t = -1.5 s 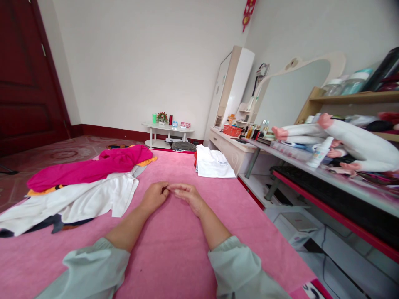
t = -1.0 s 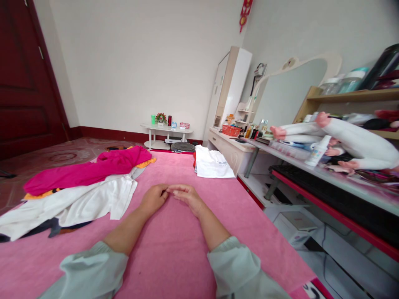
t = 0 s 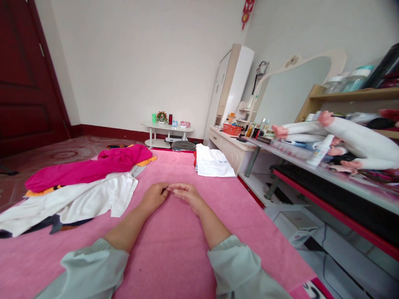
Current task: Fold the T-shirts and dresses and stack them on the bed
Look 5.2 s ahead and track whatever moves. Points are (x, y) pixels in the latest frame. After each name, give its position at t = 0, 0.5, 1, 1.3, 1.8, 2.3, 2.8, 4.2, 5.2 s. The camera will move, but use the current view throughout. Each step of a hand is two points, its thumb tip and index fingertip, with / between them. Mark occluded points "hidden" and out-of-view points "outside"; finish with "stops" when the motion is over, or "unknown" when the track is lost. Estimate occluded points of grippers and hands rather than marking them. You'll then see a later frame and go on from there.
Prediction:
magenta T-shirt: (92, 168) (92, 168) (92, 168) (92, 168) (92, 168) (92, 168) (92, 168) (96, 165) (162, 200)
left hand: (167, 191)/(172, 192) (166, 191)/(170, 193) (166, 191)/(168, 193) (167, 192)/(168, 194) (169, 187)/(171, 191) (168, 188)/(172, 188) (164, 186)/(164, 187) (106, 170)/(98, 172) (171, 169)/(172, 174)
right hand: (174, 191)/(169, 187) (174, 191)/(169, 187) (174, 191)/(169, 187) (174, 191)/(169, 186) (175, 189)/(172, 184) (177, 188)/(174, 183) (180, 188)/(177, 186) (189, 191)/(187, 185) (185, 178)/(187, 178)

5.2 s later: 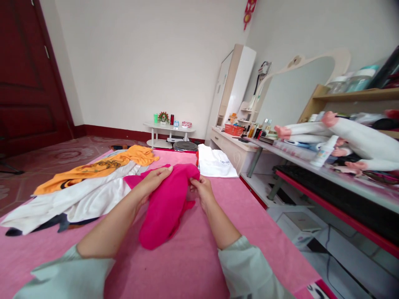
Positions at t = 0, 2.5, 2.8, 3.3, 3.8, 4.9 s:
magenta T-shirt: (167, 201) (168, 222) (168, 222) (169, 212) (171, 210) (176, 212)
left hand: (175, 170)/(176, 175) (178, 177)/(175, 174) (175, 174)/(169, 174) (156, 154)/(155, 157) (131, 149)/(126, 144) (174, 179)/(172, 182)
right hand: (189, 179)/(190, 179) (176, 182)/(179, 181) (186, 177)/(187, 179) (207, 164)/(207, 165) (208, 166)/(210, 168) (197, 172)/(198, 167)

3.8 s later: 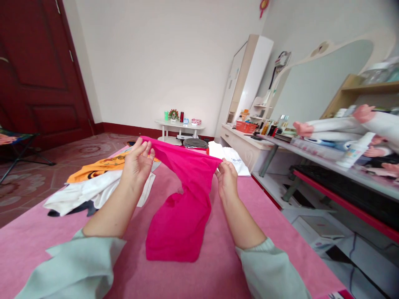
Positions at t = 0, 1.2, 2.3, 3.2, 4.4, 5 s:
magenta T-shirt: (186, 203) (190, 206) (181, 183) (174, 171) (198, 166) (189, 167)
left hand: (148, 144)/(143, 139) (188, 174)/(185, 176) (168, 155)/(166, 157) (150, 133)/(148, 135) unknown
right hand: (221, 163)/(223, 164) (210, 168)/(211, 164) (201, 178)/(199, 172) (172, 202)/(173, 191) (271, 148)/(275, 141) (323, 133)/(343, 149)

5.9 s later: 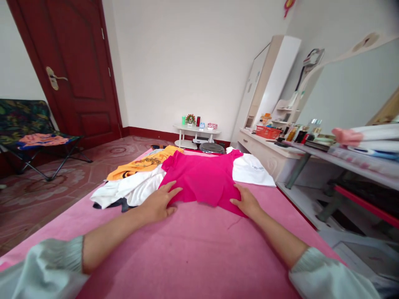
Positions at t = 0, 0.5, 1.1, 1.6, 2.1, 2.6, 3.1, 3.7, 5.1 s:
magenta T-shirt: (201, 177) (214, 177) (214, 231) (217, 215) (216, 214) (212, 211) (209, 210) (214, 215) (212, 217)
left hand: (175, 209)/(183, 189) (168, 170)/(182, 170) (176, 282)/(183, 268) (215, 198)/(213, 187) unknown
right hand: (233, 199)/(235, 185) (262, 173)/(256, 167) (283, 252)/(283, 253) (254, 175)/(256, 170) (254, 167)/(252, 165) (210, 182)/(212, 175) (216, 180)/(215, 177) (232, 174)/(232, 166) (224, 174)/(227, 164)

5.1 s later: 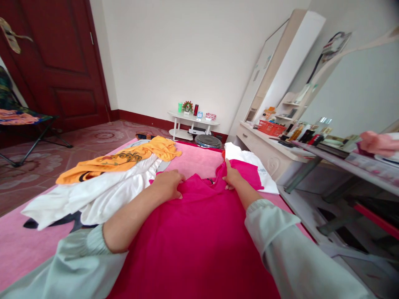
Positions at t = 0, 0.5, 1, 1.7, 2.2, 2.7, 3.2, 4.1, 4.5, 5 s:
magenta T-shirt: (201, 233) (199, 228) (199, 212) (207, 224) (207, 224) (207, 234) (207, 246) (205, 223) (204, 212) (204, 212)
left hand: (180, 196)/(183, 184) (177, 165)/(177, 165) (180, 134)/(179, 133) (138, 224)/(153, 217) (110, 274)/(118, 289) unknown
right hand: (220, 176)/(224, 164) (225, 176)/(228, 173) (235, 148)/(238, 145) (269, 235)/(264, 224) (285, 267)/(278, 243) unknown

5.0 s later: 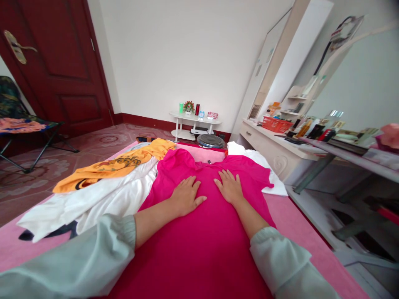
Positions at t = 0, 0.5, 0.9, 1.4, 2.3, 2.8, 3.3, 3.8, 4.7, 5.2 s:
magenta T-shirt: (203, 220) (203, 216) (211, 215) (211, 209) (206, 206) (211, 208) (209, 206) (208, 205) (203, 206) (203, 206)
left hand: (206, 198)/(202, 184) (195, 166)/(191, 160) (203, 178)/(199, 169) stops
right hand: (216, 179)/(219, 172) (216, 179)/(219, 173) (218, 176)/(220, 171) (228, 162)/(228, 159) (217, 160)/(218, 153) (234, 161)/(234, 151) (227, 159)/(228, 160) (232, 154)/(231, 152) (230, 172)/(232, 164) (208, 181)/(211, 170)

